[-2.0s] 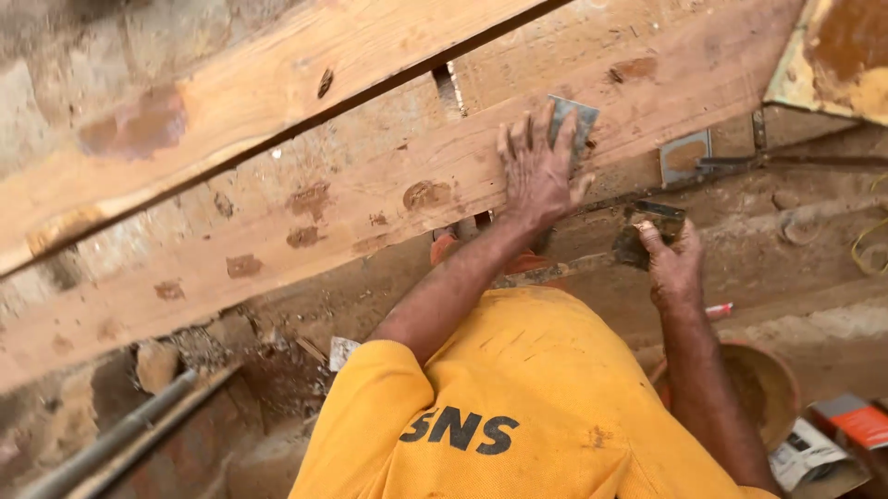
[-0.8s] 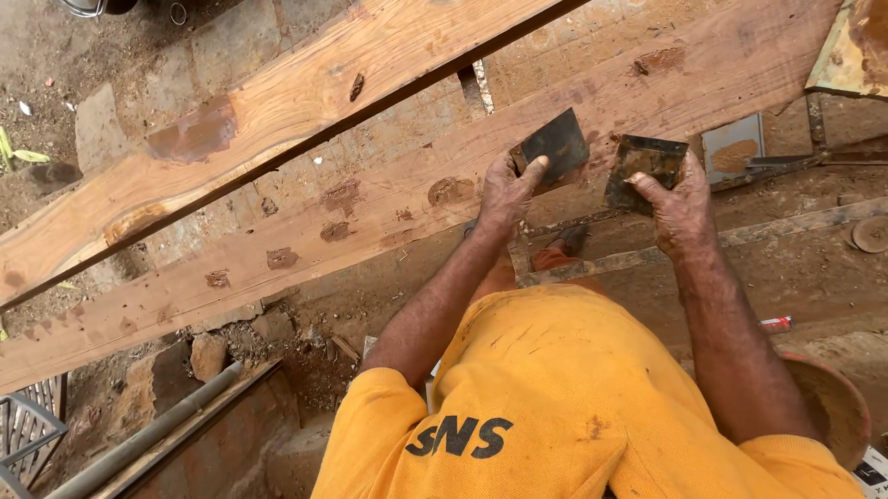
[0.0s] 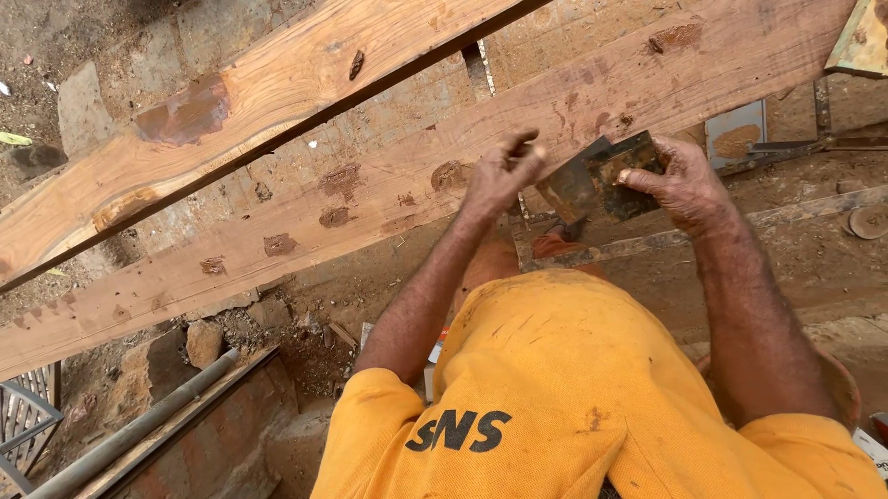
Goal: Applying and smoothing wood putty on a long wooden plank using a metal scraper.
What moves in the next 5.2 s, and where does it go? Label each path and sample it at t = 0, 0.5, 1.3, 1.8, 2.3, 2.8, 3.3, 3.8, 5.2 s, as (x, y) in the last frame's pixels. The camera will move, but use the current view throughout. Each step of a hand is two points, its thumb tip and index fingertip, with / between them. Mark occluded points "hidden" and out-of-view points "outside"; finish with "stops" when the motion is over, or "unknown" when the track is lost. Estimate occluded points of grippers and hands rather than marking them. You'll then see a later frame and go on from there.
grey metal scraper blade: (572, 183) (548, 124) (546, 132) (555, 127) (558, 129) (556, 131) (558, 116) (561, 124) (550, 132)
dark putty-stained metal scraper: (627, 176) (623, 142) (577, 135) (597, 131) (568, 164) (578, 131) (571, 126) (579, 181) (624, 169)
left hand: (526, 139)/(529, 156) (539, 133)/(525, 132) (545, 136)/(514, 143) (542, 131)/(526, 143) (538, 123)/(527, 130) (526, 120)/(524, 129) (534, 123)/(529, 129) (537, 123)/(529, 127) (532, 133)/(521, 113)
right hand: (629, 166)/(629, 148) (626, 140)/(632, 126) (579, 122)/(590, 127) (587, 136)/(582, 136) (567, 159)/(563, 158) (570, 136)/(560, 133) (576, 124)/(570, 122) (577, 162)/(577, 153) (620, 169)/(619, 162)

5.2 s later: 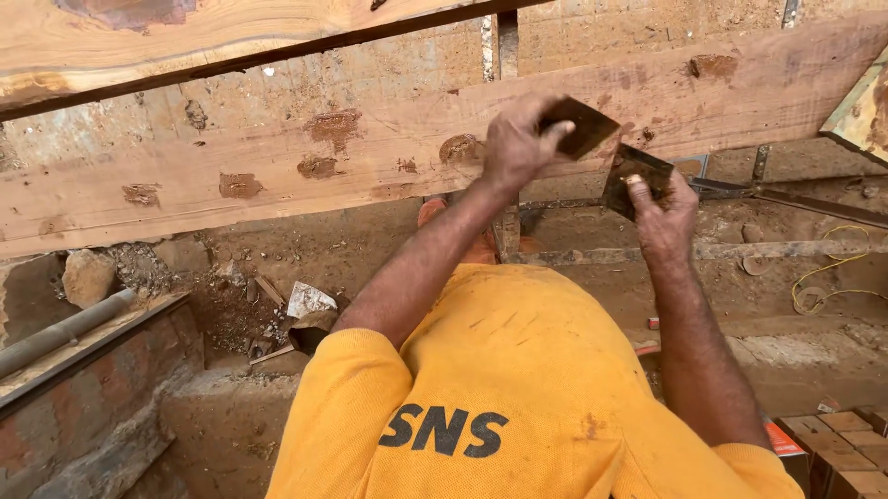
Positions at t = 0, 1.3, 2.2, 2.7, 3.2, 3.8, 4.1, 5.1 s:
grey metal scraper blade: (579, 128) (536, 142) (543, 183) (543, 160) (539, 177) (546, 140) (543, 142) (538, 147)
dark putty-stained metal scraper: (637, 182) (561, 111) (577, 123) (560, 129) (562, 169) (600, 110) (586, 114) (598, 146)
left hand: (561, 124)/(553, 100) (527, 129)/(468, 52) (534, 182)/(532, 126) (537, 156)/(505, 62) (500, 115)/(497, 71) (509, 168)/(528, 130) (533, 185)/(531, 133) (521, 170)/(529, 133)
right hand: (635, 181)/(633, 174) (569, 97)/(562, 94) (580, 124)/(580, 116) (562, 119)/(554, 117) (575, 150)/(555, 154) (594, 115)/(593, 108) (589, 110)/(587, 103) (585, 142)/(588, 140)

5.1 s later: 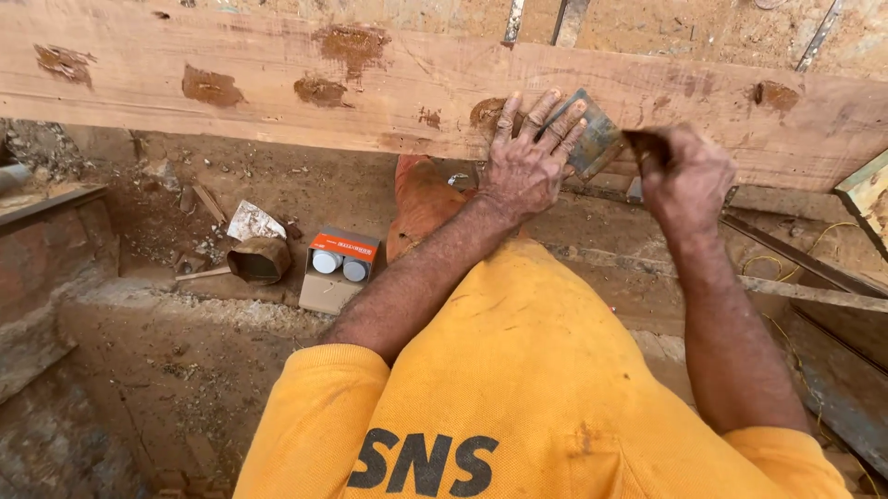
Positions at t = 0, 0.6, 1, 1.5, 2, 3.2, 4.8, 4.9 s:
grey metal scraper blade: (588, 134) (589, 134) (597, 126) (596, 129) (602, 129) (546, 171) (544, 162) (539, 166)
dark putty-stained metal scraper: (647, 148) (653, 160) (621, 189) (681, 171) (709, 70) (672, 229) (592, 128) (589, 131)
left hand: (562, 154)/(583, 115) (574, 165)/(584, 119) (577, 160)/(586, 120) (576, 164)/(588, 119) (576, 163)/(587, 116) (536, 177)/(517, 169) (557, 209)/(550, 176) (551, 208)/(542, 178)
right hand: (635, 140)/(637, 139) (636, 162)/(650, 139) (634, 166)/(639, 148) (661, 184)/(664, 166) (677, 84)/(701, 47) (668, 231)/(676, 215) (604, 139)/(599, 124) (593, 136)/(589, 121)

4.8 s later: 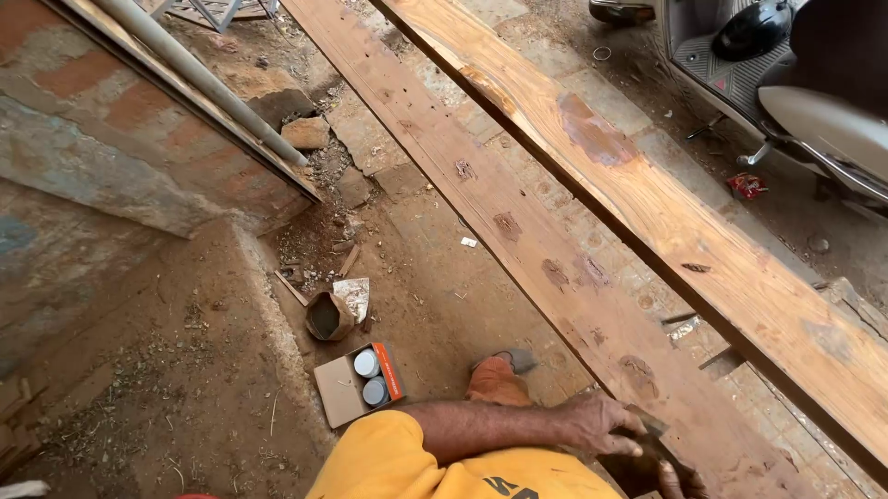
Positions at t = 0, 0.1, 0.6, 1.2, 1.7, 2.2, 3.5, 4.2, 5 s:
grey metal scraper blade: (644, 420) (637, 420) (629, 466) (448, 381) (359, 399) (284, 394) (354, 467) (250, 297) (379, 340)
dark putty-stained metal scraper: (663, 457) (660, 457) (662, 472) (646, 481) (557, 426) (419, 299) (277, 281) (271, 286) (390, 348)
left hand: (634, 458)/(638, 435) (629, 454)/(630, 433) (635, 459)/(618, 439) (453, 379)/(446, 374) (360, 378)/(351, 382) (279, 386)/(279, 382) (343, 474)/(327, 487) (243, 292)/(237, 285) (367, 337)/(370, 338)
right hand: (669, 472)/(669, 460) (662, 462)/(663, 451) (674, 472)/(676, 464) outside/(677, 497) (575, 433)/(581, 428) (429, 303)/(437, 292) (282, 276)/(289, 274) (270, 286)/(278, 283) (374, 361)/(377, 359)

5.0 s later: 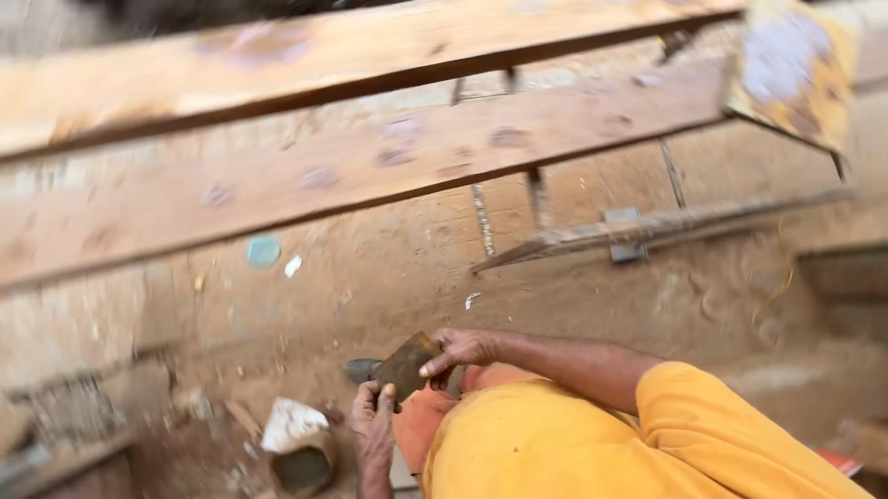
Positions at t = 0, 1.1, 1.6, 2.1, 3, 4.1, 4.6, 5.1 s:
dark putty-stained metal scraper: (419, 356) (656, 390) (748, 338) (817, 246) (887, 100) (814, 57) (802, 61) (809, 70)
left hand: (392, 385)/(392, 384) (641, 259)/(629, 258) (766, 197)/(757, 190) (814, 141)/(780, 149) (695, 128)/(677, 119) (680, 60)/(651, 49) (678, 62)/(650, 55) (670, 77)/(647, 72)
right hand: (429, 376)/(424, 376) (660, 389)/(663, 397) (748, 339)/(761, 343) (831, 249)/(838, 247) outside/(887, 99) (815, 50)/(807, 46) (795, 54)/(791, 53) (800, 68)/(794, 63)

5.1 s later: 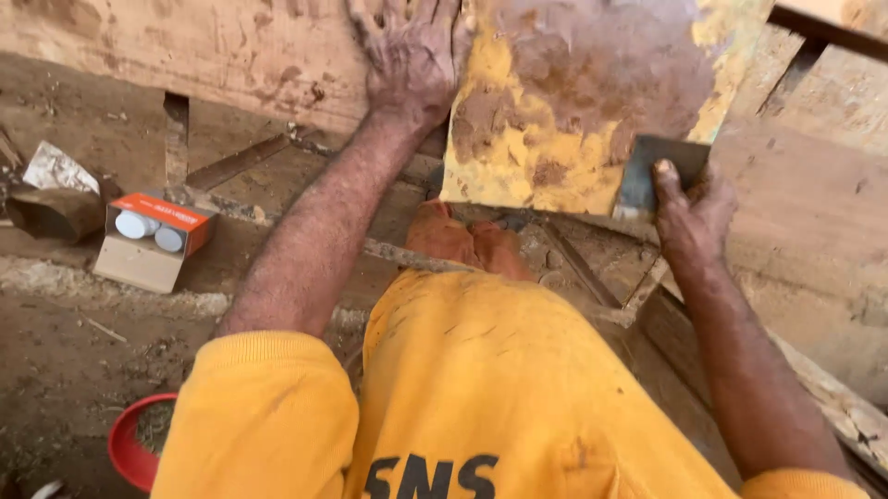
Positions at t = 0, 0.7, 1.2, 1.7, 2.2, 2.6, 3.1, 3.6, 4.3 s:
dark putty-stained metal scraper: (662, 176) (618, 145) (534, 121) (525, 105) (531, 114) (508, 118) (550, 144) (576, 175) (545, 176)
left hand: (467, 42)/(462, 1) (466, 23)/outside (475, 15)/outside (474, 25)/outside (471, 22)/outside (478, 14)/outside (480, 32)/outside (469, 31)/outside (467, 22)/outside
right hand: (656, 164)/(663, 148) (588, 128)/(596, 108) (544, 101)/(554, 83) (528, 94)/(530, 75) (515, 101)/(520, 77) (506, 110)/(510, 89) (549, 156)/(537, 142) (562, 170)/(567, 158) (534, 165)/(545, 158)

